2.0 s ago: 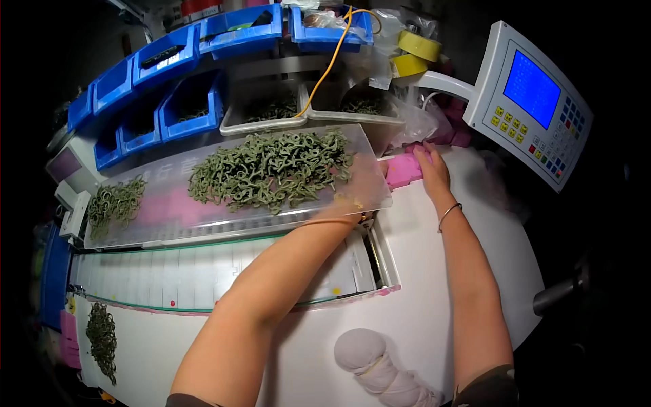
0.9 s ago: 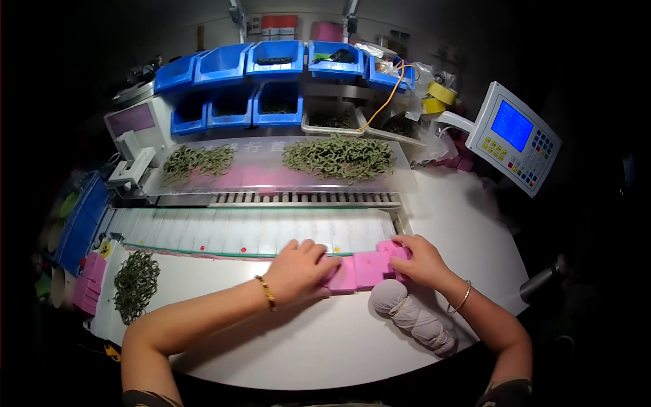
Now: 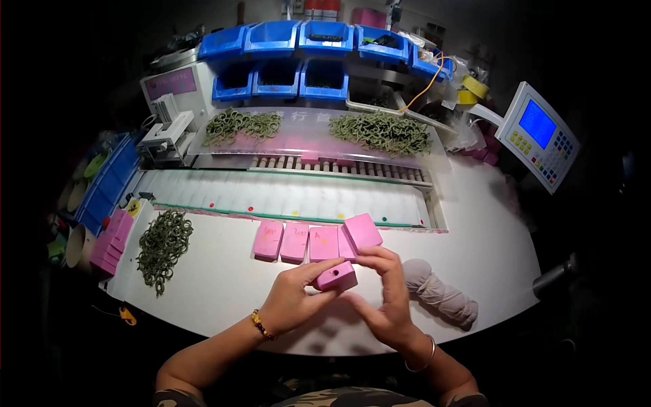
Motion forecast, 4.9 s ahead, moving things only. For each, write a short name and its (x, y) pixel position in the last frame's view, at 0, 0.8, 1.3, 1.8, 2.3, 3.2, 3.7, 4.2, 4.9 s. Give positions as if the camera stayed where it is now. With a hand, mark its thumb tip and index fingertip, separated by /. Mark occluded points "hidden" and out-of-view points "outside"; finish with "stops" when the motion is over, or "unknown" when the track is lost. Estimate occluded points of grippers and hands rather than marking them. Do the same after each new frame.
pink rubber mold: (335, 276) (344, 311) (335, 304) (333, 295) (335, 309) (342, 321) (339, 322) (339, 327) (332, 288)
green wax ring: hidden hidden (332, 296) (333, 282) (335, 293) (358, 289) (352, 286) (356, 291) (379, 114)
left hand: (336, 297)/(339, 258) (346, 323)/(352, 290) (331, 283)/(332, 289) (327, 246)/(343, 263) (338, 262)/(338, 264) (351, 301)/(354, 304) (348, 300)/(344, 300) (355, 304)/(352, 305) (343, 255)/(343, 260)
right hand: (349, 293)/(362, 258) (358, 312)/(348, 318) (354, 320)/(341, 323) (339, 328)/(328, 328) (344, 295)/(347, 268) (358, 310)/(365, 303) (367, 293)/(369, 273) (365, 290)/(358, 288) (381, 114)/(380, 113)

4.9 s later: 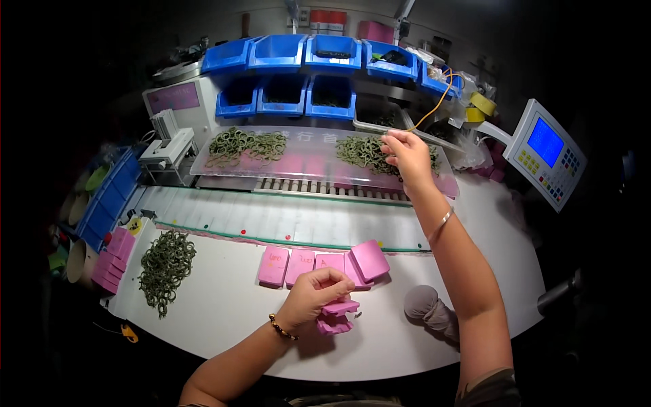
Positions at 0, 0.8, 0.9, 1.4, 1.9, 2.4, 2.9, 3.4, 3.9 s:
pink rubber mold: (337, 315) (365, 307) (358, 304) (361, 309) (356, 311) (335, 287) (377, 298) (348, 266) (255, 210)
tied cloth powder bag: (435, 316) (435, 316) (435, 316) (439, 312) (427, 298) (451, 296) (435, 299) stops
left hand: (348, 283)/(348, 287) (345, 254)/(360, 267) (334, 250)/(354, 266) (336, 261)/(360, 277) (318, 262)/(337, 267) (293, 249)/(330, 259) (355, 290)/(356, 276) (341, 275)/(332, 249) (269, 211)/(250, 196)
right hand: (387, 135)/(387, 134) (361, 325)/(346, 308) (356, 336)/(340, 319) (437, 321)/(423, 296) (417, 316)/(399, 296) (440, 299)/(431, 276) (369, 300)/(373, 284) (361, 273)/(361, 253) (373, 279)/(365, 235)

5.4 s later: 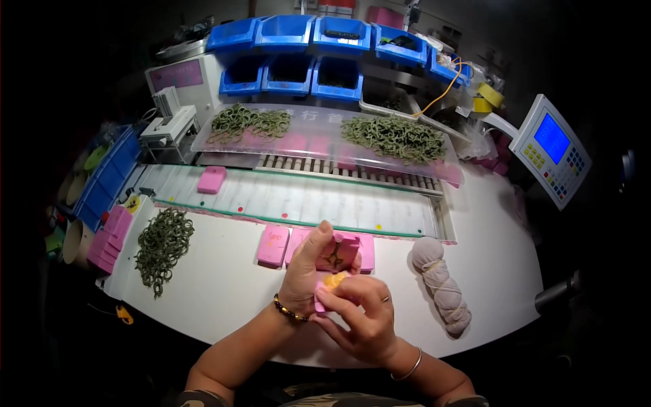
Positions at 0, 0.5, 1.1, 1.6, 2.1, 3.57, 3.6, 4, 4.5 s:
pink rubber mold: (337, 269) (343, 288) (361, 302) (360, 287) (357, 284) (352, 273) (358, 277) (371, 263) (367, 273)
green wax ring: (334, 257) (339, 277) (367, 256) (367, 265) (366, 257) hidden hidden hidden hidden
left hand: (323, 223)/(340, 240) (334, 240)/(339, 243) (370, 261)/(374, 257) (367, 271)/(371, 264) (365, 270)/(366, 240) (342, 238)/(344, 244) (349, 241)/(351, 249) (352, 224)/(364, 237) (346, 229)/(364, 245)
right hand: (320, 315)/(323, 292) (351, 277)/(358, 265) (386, 260)/(389, 260) (390, 254)/(391, 264) (379, 264)/(378, 264) (369, 290)/(362, 272) (362, 304)/(353, 285) (370, 295)/(353, 278) (431, 292)/(434, 251)

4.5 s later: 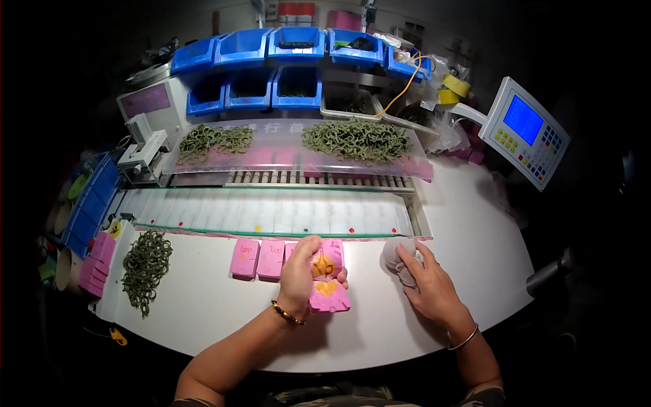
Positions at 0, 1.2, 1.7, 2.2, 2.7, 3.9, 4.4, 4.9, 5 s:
pink rubber mold: (328, 278) (314, 253) (361, 268) (318, 260) (248, 207) (178, 196) stops
pink rubber mold: (327, 253) (327, 253) (327, 253) (327, 253) (327, 253) (327, 248) (326, 248) (309, 254) (301, 257)
green wax ring: hidden hidden hidden hidden hidden hidden (322, 252) (306, 245) (297, 248)
left hand: (312, 236)/(331, 250) (275, 226)/(303, 239) (333, 268)/(340, 255) (340, 277)/(315, 248) (252, 199)/(248, 198) (342, 275)/(335, 220) (334, 276)/(326, 221) (275, 225)/(313, 227) (266, 217)/(304, 231)
right hand: (409, 289)/(406, 249) (408, 273)/(402, 245) (350, 280)/(358, 268) (345, 254)/(353, 253) (353, 249)/(357, 229) (326, 286)/(341, 223) (338, 255)/(332, 224) (303, 289)/(314, 277) (298, 297)/(301, 286)

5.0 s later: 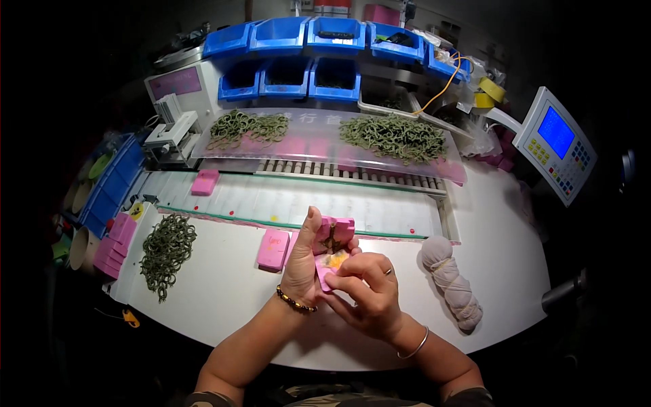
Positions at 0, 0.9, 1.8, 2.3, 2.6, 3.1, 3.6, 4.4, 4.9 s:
pink rubber mold: (334, 252) (343, 271) (357, 285) (347, 290) (339, 284) (322, 263) (374, 256) (369, 270) (371, 270)
tied cloth powder bag: (451, 283) (451, 283) (451, 283) (451, 283) (451, 283) (451, 283) (451, 283) (457, 246) (403, 282)
green wax ring: (332, 243) (340, 267) (374, 252) (366, 252) (367, 143) hidden hidden hidden hidden
left hand: (302, 209)/(340, 226) (337, 224)/(347, 242) (367, 261)/(368, 257) (359, 265)/(364, 261) (352, 253)/(354, 244) (328, 230)/(332, 230) (361, 236)/(363, 248) (347, 231)/(358, 240) (343, 222)/(350, 223)
right hand: (327, 293)/(332, 283) (356, 262)/(360, 257) (378, 275)/(386, 267) (370, 253)/(368, 240) (367, 150)/(371, 141) (380, 194)/(381, 189) (373, 272)/(363, 260) (445, 268)/(449, 231) (398, 296)/(370, 274)

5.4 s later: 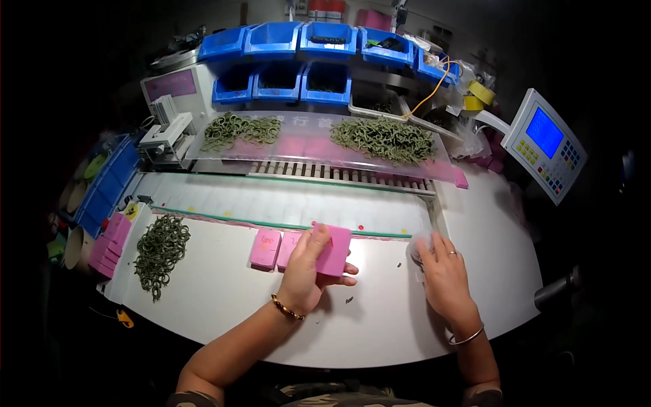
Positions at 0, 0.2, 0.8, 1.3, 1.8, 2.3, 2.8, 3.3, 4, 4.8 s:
pink rubber mold: (331, 249) (343, 260) (303, 249) (218, 184) (197, 182) stops
pink rubber mold: (316, 245) (316, 245) (316, 245) (316, 245) (332, 248) (348, 244) (345, 235) (337, 271) (322, 266) (333, 283)
green wax ring: hidden hidden hidden hidden hidden hidden (358, 235) (343, 246) (320, 265) (345, 245)
left hand: (314, 222)/(341, 235) (341, 247)/(342, 240) (343, 269)/(324, 240) (225, 192)/(215, 184) (312, 222)/(313, 212) (358, 279)/(356, 216) (351, 260)/(334, 219) (340, 237)/(340, 241) (304, 225)/(317, 230) (343, 249)/(353, 250)
right hand: (434, 269)/(425, 243) (371, 280)/(373, 247) (340, 251)/(347, 244) (338, 271)/(344, 223) (337, 269)/(340, 224) (346, 269)/(356, 230) (377, 231)/(371, 211) (339, 274)/(337, 238) (331, 270)/(329, 247) (355, 261)/(362, 258)

